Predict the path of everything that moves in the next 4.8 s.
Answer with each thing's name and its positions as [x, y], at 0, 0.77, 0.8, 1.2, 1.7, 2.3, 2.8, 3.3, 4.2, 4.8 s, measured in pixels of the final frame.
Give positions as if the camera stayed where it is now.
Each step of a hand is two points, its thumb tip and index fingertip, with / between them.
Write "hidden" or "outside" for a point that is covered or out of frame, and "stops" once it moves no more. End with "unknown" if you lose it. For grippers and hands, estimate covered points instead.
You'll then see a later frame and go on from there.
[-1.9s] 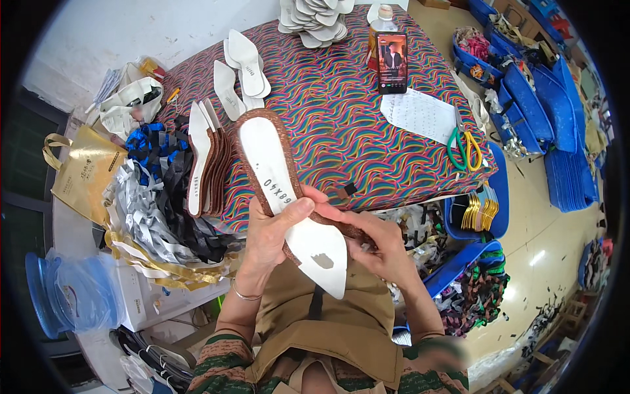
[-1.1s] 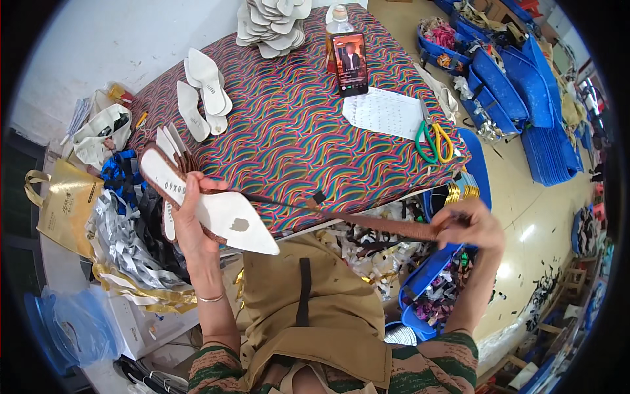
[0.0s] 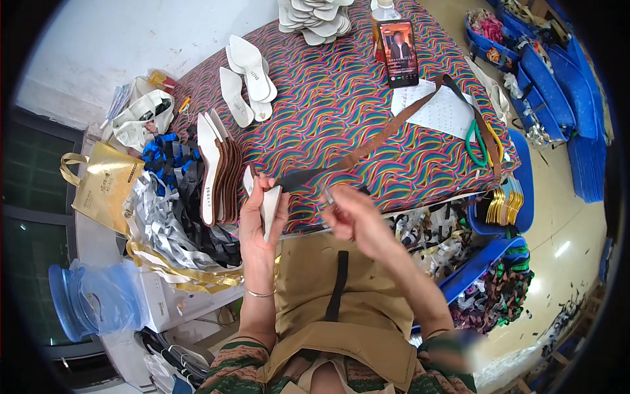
white insole with brown trim and grey patch: [266, 202] [278, 226] [278, 226] [275, 230] [287, 227] [306, 228] [334, 248] [345, 246] [341, 239] [320, 253]
small metal thread snips: [327, 195] [327, 215] [327, 215] [342, 268] hidden hidden [358, 190] [370, 193] [378, 177] [362, 194]
left hand: [250, 182]/[257, 178] [267, 202]/[276, 199] [270, 203]/[278, 200] [283, 216]/[292, 209] [300, 221]/[306, 218] [328, 237]/[328, 209] [352, 263]/[356, 251] [359, 259]/[360, 249] [334, 225]/[377, 229] [304, 211]/[341, 222]
right hand: [339, 190]/[326, 198] [332, 213]/[330, 211] [329, 218]/[330, 214] [351, 245]/[346, 242] [335, 245]/[349, 242] [346, 235]/[357, 243] [346, 200]/[344, 209] [334, 203]/[348, 210] [351, 174]/[359, 188] [336, 197]/[335, 202]

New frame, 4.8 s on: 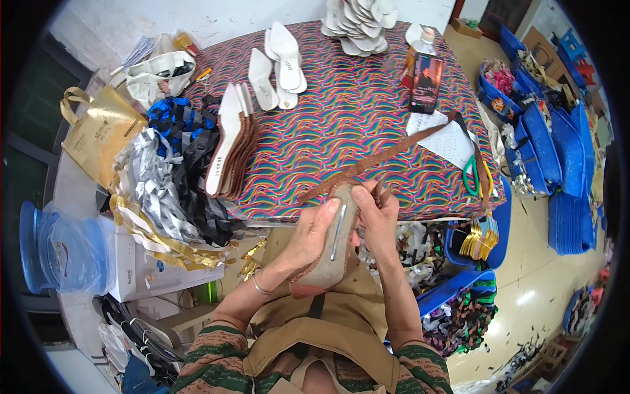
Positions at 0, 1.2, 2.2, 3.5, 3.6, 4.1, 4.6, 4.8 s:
white insole with brown trim and grey patch: [332, 239] [216, 133] [237, 133] [240, 131] [240, 130] [236, 145] [232, 144] [229, 142]
small metal thread snips: [381, 192] [268, 122] [264, 122] [263, 119] [263, 118] [259, 119] [258, 123] [290, 126]
left hand: [329, 196]/[355, 215] [230, 161]/[209, 147] [244, 168]/[226, 144] [250, 145]/[227, 118] [247, 143]/[228, 121] [223, 121]/[226, 123] [224, 122]/[226, 128] [228, 131]/[228, 132]
right hand: [357, 190]/[354, 195] [246, 133]/[266, 113] [245, 130]/[257, 120] [248, 125]/[264, 117] [248, 124]/[264, 116] [244, 124]/[261, 116] [245, 125]/[260, 118] [272, 129]/[279, 124]

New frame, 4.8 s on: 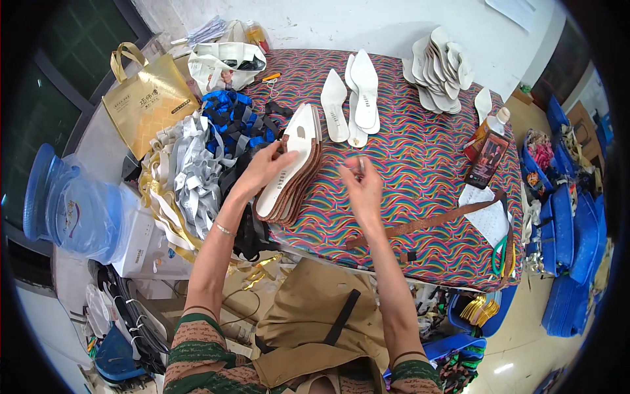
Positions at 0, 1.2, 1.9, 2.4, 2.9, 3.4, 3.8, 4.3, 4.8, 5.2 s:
long brown and black trim strip: [448, 217] [448, 217] [448, 217] [448, 217] [448, 217] [451, 219] [475, 253] [419, 300] [420, 308] [435, 286]
small metal thread snips: [359, 169] [411, 215] [410, 214] [406, 212] [412, 208] [415, 246] [422, 276] [431, 325] [456, 299] [475, 276]
bunch of white insoles: [448, 61] [448, 61] [455, 58] [436, 55] [418, 40] [434, 152] [439, 180] stops
left hand: [295, 154]/[291, 151] [431, 112]/[422, 89] [454, 85]/[458, 65] [437, 66]/[434, 47] [419, 17]/[415, 24] [421, 168]/[417, 144] [430, 227]/[439, 205] [444, 266]/[451, 277] [434, 266]/[444, 283] [446, 287]/[446, 307]
right hand: [342, 168]/[348, 164] [416, 216]/[416, 201] [416, 214]/[418, 201] [413, 211]/[416, 201] [416, 210]/[419, 197] [422, 249]/[425, 239] [470, 288]/[477, 283] [431, 306]/[439, 296] [416, 323]/[410, 316] [455, 289]/[457, 264]

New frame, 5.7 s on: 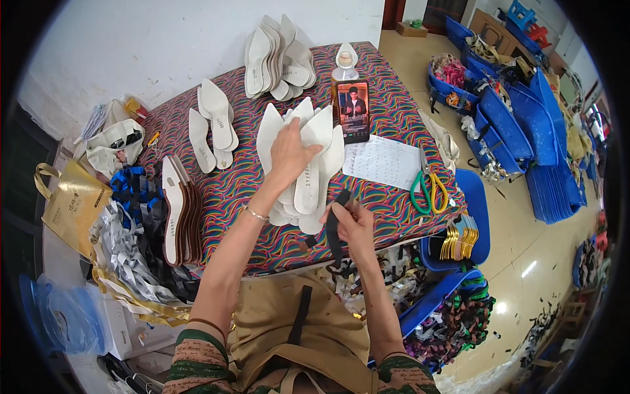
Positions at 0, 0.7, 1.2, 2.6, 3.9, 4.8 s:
long brown and black trim strip: [334, 231] [332, 229] [365, 237] [317, 269] [313, 268] [305, 248]
small metal thread snips: [353, 204] [341, 201] [381, 238] [340, 272] hidden [313, 316]
white pointed insole stamped 168X40: [312, 161] [288, 142] [280, 241] [271, 297] [285, 269] [273, 245]
left hand: [315, 142]/[300, 124] [285, 128]/[288, 122] [283, 226]/[288, 220] [283, 287]/[287, 275] [293, 257]/[291, 237] [274, 252]/[291, 256]
right hand: [339, 204]/[333, 209] [331, 200]/[326, 202] [365, 232]/[356, 230] [306, 273]/[310, 282] [302, 281]/[301, 284] [304, 296]/[301, 287]

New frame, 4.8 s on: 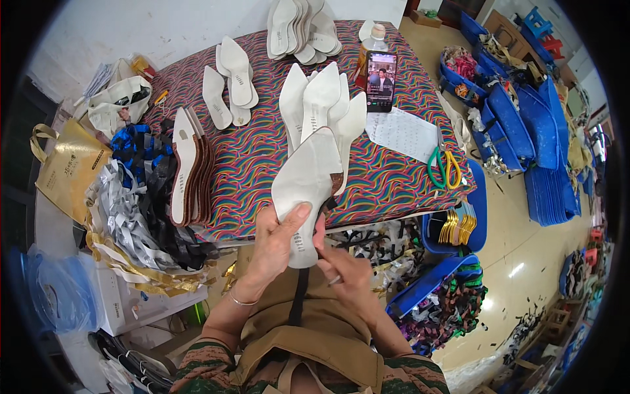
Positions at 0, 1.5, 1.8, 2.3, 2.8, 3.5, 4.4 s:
long brown and black trim strip: [329, 207] [344, 219] [316, 210] [325, 233] [339, 227] [358, 238] [370, 233]
small metal thread snips: [335, 281] hidden hidden hidden hidden [367, 259] hidden
white pointed insole stamped 168X40: [306, 197] [316, 222] [284, 199] [253, 173] [260, 194] [308, 234] [312, 243]
left hand: [305, 205]/[319, 212] [330, 242]/[333, 232] [305, 210]/[305, 198] [267, 168]/[274, 165] [272, 184]/[278, 183] [337, 251]/[340, 209] [332, 260]/[332, 246]
right hand: [325, 259]/[323, 248] [319, 224]/[336, 213] [312, 235]/[324, 204] [336, 253]/[335, 242] [330, 243]/[330, 235] [358, 245]/[349, 225] [395, 229]/[399, 222]

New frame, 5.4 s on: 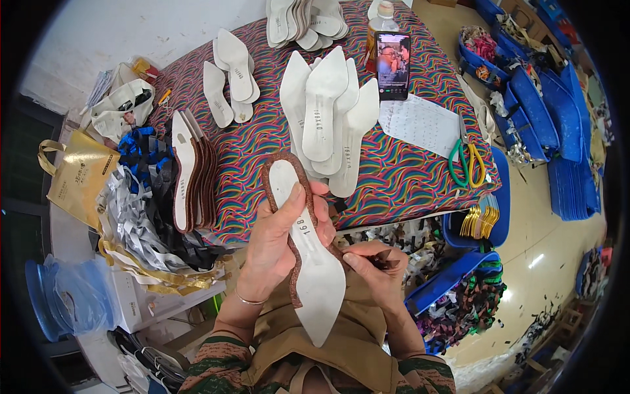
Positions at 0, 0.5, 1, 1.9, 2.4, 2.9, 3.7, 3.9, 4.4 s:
long brown and black trim strip: [341, 256] [367, 253] [359, 237] [436, 217] [396, 137] [391, 131] [395, 146] stops
small metal thread snips: hidden hidden [381, 253] [526, 210] [441, 219] [332, 224] [327, 216] [327, 215] [349, 205]
white pointed insole stamped 168X40: [309, 246] [315, 240] [293, 212] [231, 206] [258, 211] [281, 212] [282, 221] stops
left hand: [294, 185]/[319, 185] [306, 195]/[321, 188] [329, 210]/[340, 201] [219, 175]/[225, 179] [245, 181]/[251, 182] [266, 178]/[275, 179] [272, 191]/[278, 191] [274, 193]/[279, 191] [295, 206]/[305, 197]
right hand: [346, 257]/[346, 251] [345, 251]/[349, 247] [361, 244]/[358, 223] [510, 206]/[508, 219] [466, 116]/[474, 110] [340, 230]/[329, 224] [332, 227]/[325, 225] [333, 227]/[326, 224] [324, 219]/[330, 232]

